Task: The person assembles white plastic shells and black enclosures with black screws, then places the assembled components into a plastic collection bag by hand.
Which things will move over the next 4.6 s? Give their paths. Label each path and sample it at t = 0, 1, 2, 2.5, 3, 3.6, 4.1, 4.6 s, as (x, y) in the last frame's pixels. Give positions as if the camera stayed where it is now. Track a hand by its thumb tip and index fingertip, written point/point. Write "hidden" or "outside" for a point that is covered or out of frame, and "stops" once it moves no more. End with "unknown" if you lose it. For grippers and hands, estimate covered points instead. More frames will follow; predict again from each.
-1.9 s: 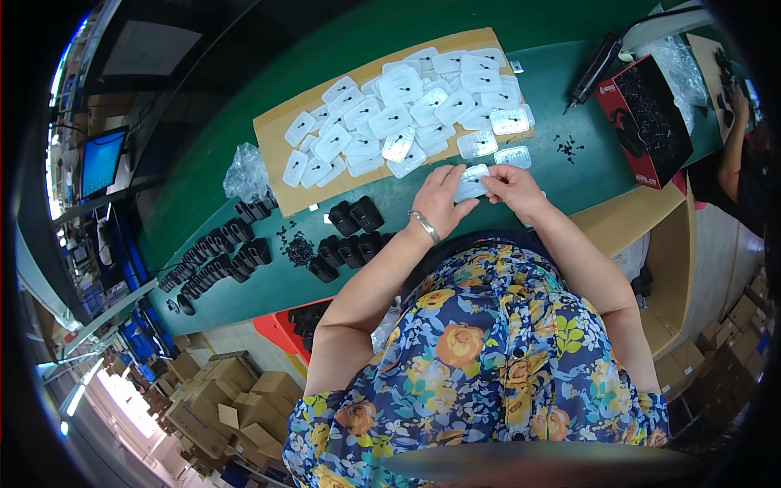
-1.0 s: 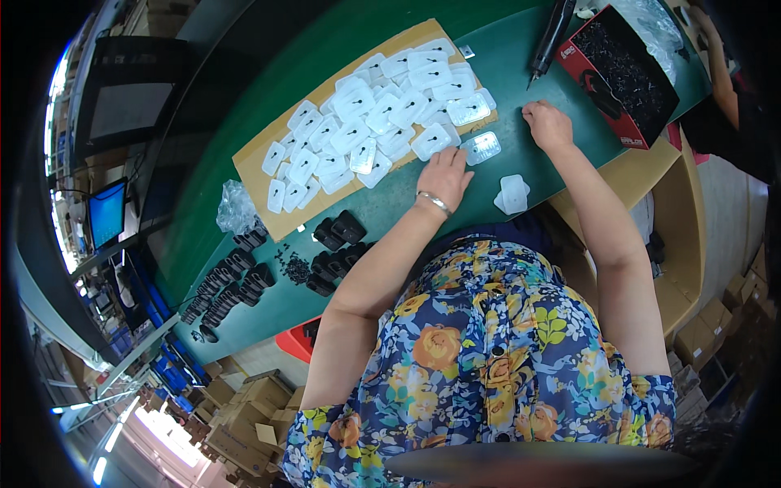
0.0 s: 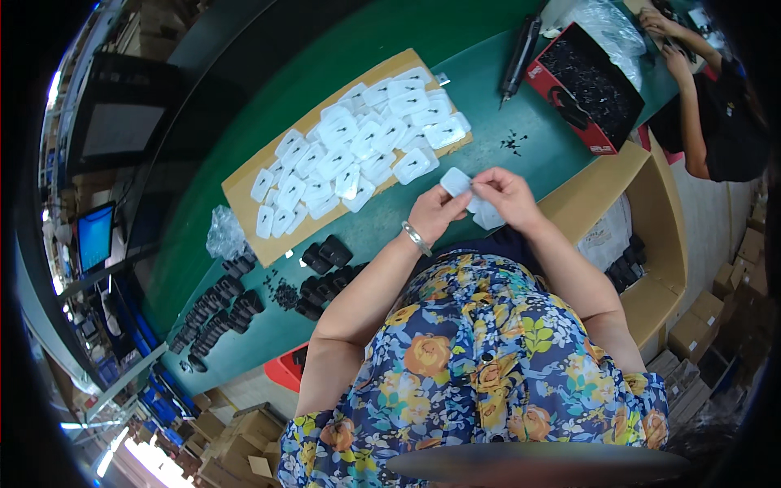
white plastic shell: (458, 184) (465, 197) (460, 196) (448, 205) (428, 207) (306, 167) (304, 156) (305, 161)
small black screw: hidden (461, 197) (453, 200) (435, 208) (418, 215) (305, 167) stops
left hand: (473, 196)/(471, 186) (461, 208)/(464, 191) (461, 208)/(467, 189) (459, 210)/(462, 198) (434, 213)/(434, 200) (309, 175)/(302, 169) (306, 171)/(296, 164) (497, 218)/(493, 190)
right hand: (482, 190)/(481, 186) (482, 203)/(486, 197) (487, 203)/(486, 198) (476, 212)/(476, 208) (451, 211)/(449, 204) (435, 208)/(432, 203) (516, 144)/(518, 137) (508, 145)/(507, 143)

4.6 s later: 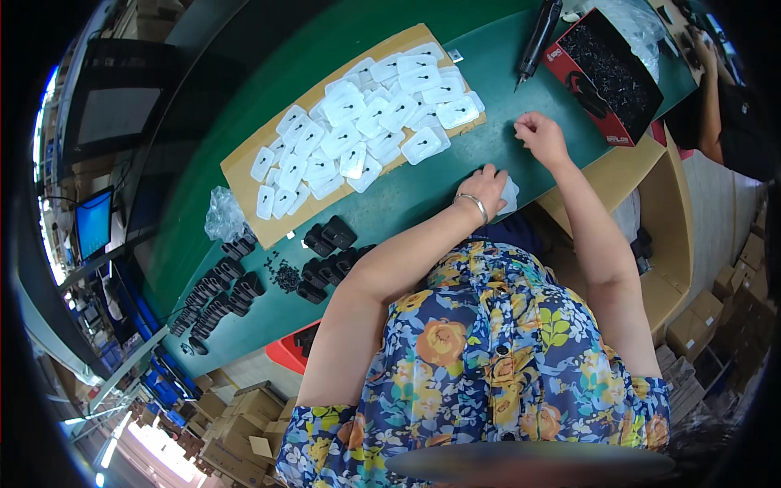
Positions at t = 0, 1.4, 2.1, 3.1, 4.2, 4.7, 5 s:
white plastic shell: (504, 192) (471, 180) (465, 180) (400, 106) stops
white plastic shell: hidden hidden hidden hidden (515, 181) (492, 159) (481, 162)
small black screw: hidden (477, 179) (468, 186) (399, 104) hidden hidden hidden
left hand: (512, 203)/(509, 173) (474, 193)/(471, 172) (472, 188)/(468, 173) (395, 113)/(387, 102) (523, 200)/(520, 169) (501, 168)/(497, 159) (488, 173)/(485, 166)
right hand: (526, 127)/(525, 124) (493, 179)/(493, 177) (484, 188)/(489, 187) (466, 165)/(462, 162) (566, 120)/(567, 117) (551, 142)/(548, 140) (512, 176)/(511, 169)

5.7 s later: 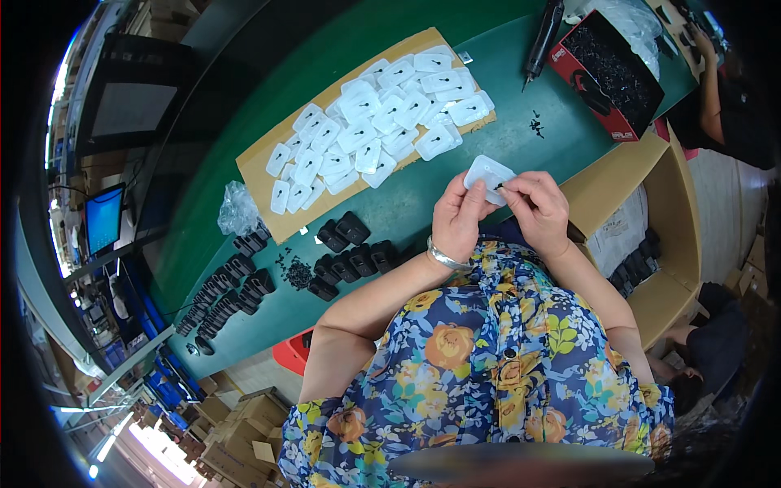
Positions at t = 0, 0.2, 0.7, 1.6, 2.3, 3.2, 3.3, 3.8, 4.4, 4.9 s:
white plastic shell: (491, 179) (494, 181) (495, 184) (483, 182) (462, 177) (416, 59) (421, 63) stops
clear plastic bag of shells: hidden hidden hidden hidden hidden hidden hidden (321, 337) (321, 337) (317, 289)
small black screw: (499, 187) (503, 186) (501, 184) hidden (469, 177) hidden hidden hidden hidden hidden
left hand: (490, 188)/(492, 172) (483, 189)/(493, 176) (492, 200)/(495, 180) (489, 191)/(482, 177) (465, 178)/(460, 168) (417, 73)/(408, 61) (440, 108)/(433, 94) (398, 279)/(398, 271) (333, 273)/(335, 270) (375, 284)/(374, 251)
right hand: (513, 192)/(518, 185) (517, 191)/(522, 186) (516, 187)/(522, 186) (501, 192)/(511, 193) (490, 174)/(483, 167) (562, 109)/(566, 106) (560, 111)/(563, 109) (566, 151)/(569, 148) (627, 177)/(628, 173) (376, 243)/(371, 222)

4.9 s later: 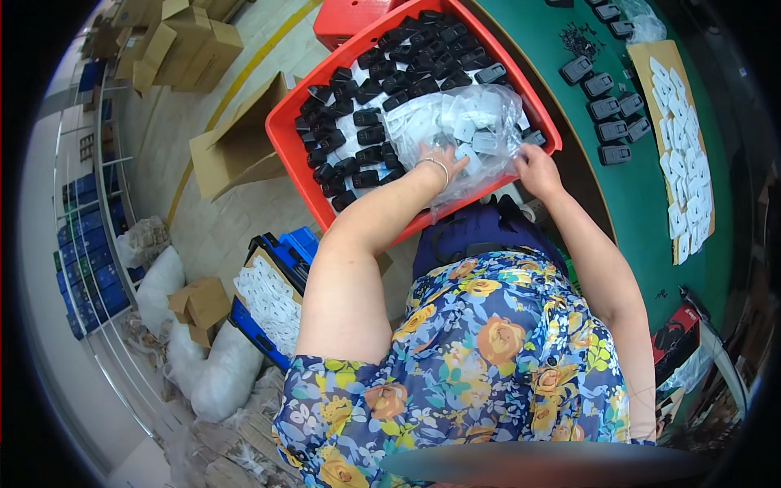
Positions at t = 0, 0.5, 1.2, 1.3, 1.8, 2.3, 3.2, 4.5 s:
clear plastic bag of shells: (455, 140) (455, 134) (455, 133) (455, 133) (484, 96) hidden hidden hidden
bunch of white plastic shells: hidden (456, 148) (455, 139) (454, 140) (516, 121) (622, 189) (616, 214) (618, 221)
left hand: (444, 187)/(473, 157) (436, 165)/(453, 160) (445, 158)/(456, 122) (438, 165)/(454, 127) (518, 154)/(537, 115) (621, 201)/(635, 203) (626, 225)/(636, 211) (651, 218)/(650, 205)
right hand: (520, 160)/(528, 139) (534, 149)/(532, 145) (532, 156)/(529, 151) (531, 154)/(528, 149) (574, 161)/(567, 145) (653, 222)/(634, 209) (666, 233)/(665, 232) (678, 241)/(675, 238)

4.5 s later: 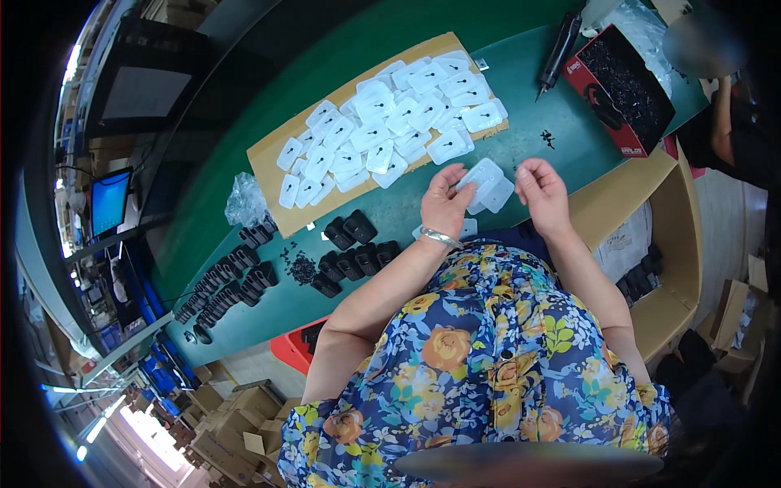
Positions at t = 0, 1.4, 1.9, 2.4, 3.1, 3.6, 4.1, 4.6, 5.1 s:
white plastic shell: (480, 179) (479, 183) (468, 190) (472, 192) (451, 100) (466, 88) stops
white plastic shell: hidden hidden hidden hidden (476, 197) (476, 197) (475, 187) (473, 176) (470, 183)
white plastic shell: (498, 194) (498, 194) (498, 194) (498, 194) (498, 194) (498, 194) (504, 184) (481, 207) (481, 207)
small black screw: (519, 168) (486, 190) (474, 195) (465, 148) (455, 99) hidden hidden hidden hidden
left hand: (480, 187)/(475, 173) (488, 197)/(484, 178) (476, 194)/(469, 181) (473, 193)/(466, 182) (435, 150)/(427, 145) (468, 199)/(464, 180) (510, 193)/(511, 177) (484, 184)/(479, 166) (473, 194)/(470, 170)
right hand: (527, 171)/(524, 170) (504, 197)/(509, 193) (495, 205)/(494, 199) (484, 201)/(485, 190) (468, 95)/(464, 93) (470, 75)/(471, 70) (579, 149)/(578, 146) (562, 135)/(566, 133) (558, 131)/(561, 128)

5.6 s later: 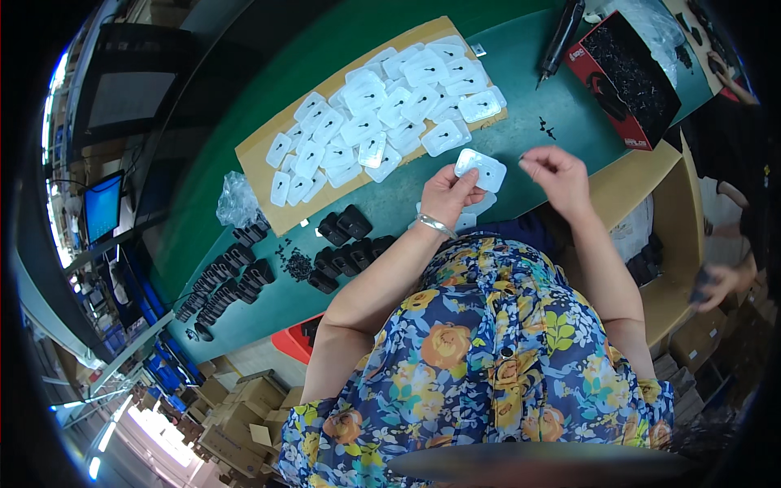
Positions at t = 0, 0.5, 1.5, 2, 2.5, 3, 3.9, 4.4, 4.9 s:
white plastic shell: (481, 170) (481, 182) (472, 185) (468, 184) (450, 185) (403, 170) (369, 100) stops
white plastic shell: (481, 201) (481, 201) (481, 201) (481, 201) (481, 201) (481, 201) (481, 201) (483, 201) (476, 180)
small black screw: (522, 157) (489, 185) (484, 188) (482, 190) (471, 190) (433, 161) hidden hidden hidden
left hand: (480, 173)/(482, 169) (486, 188)/(484, 170) (483, 190)/(480, 178) (479, 192)/(473, 178) (467, 189)/(460, 179) (413, 162)/(413, 148) (443, 178)/(436, 163) (487, 208)/(486, 189) (480, 188)/(481, 168)
right hand: (531, 166)/(533, 159) (505, 191)/(506, 185) (503, 200)/(504, 199) (495, 196)/(494, 181) (487, 194)/(483, 179) (447, 158)/(441, 141) (561, 128)/(564, 127) (544, 142)/(545, 138) (506, 185)/(505, 181)

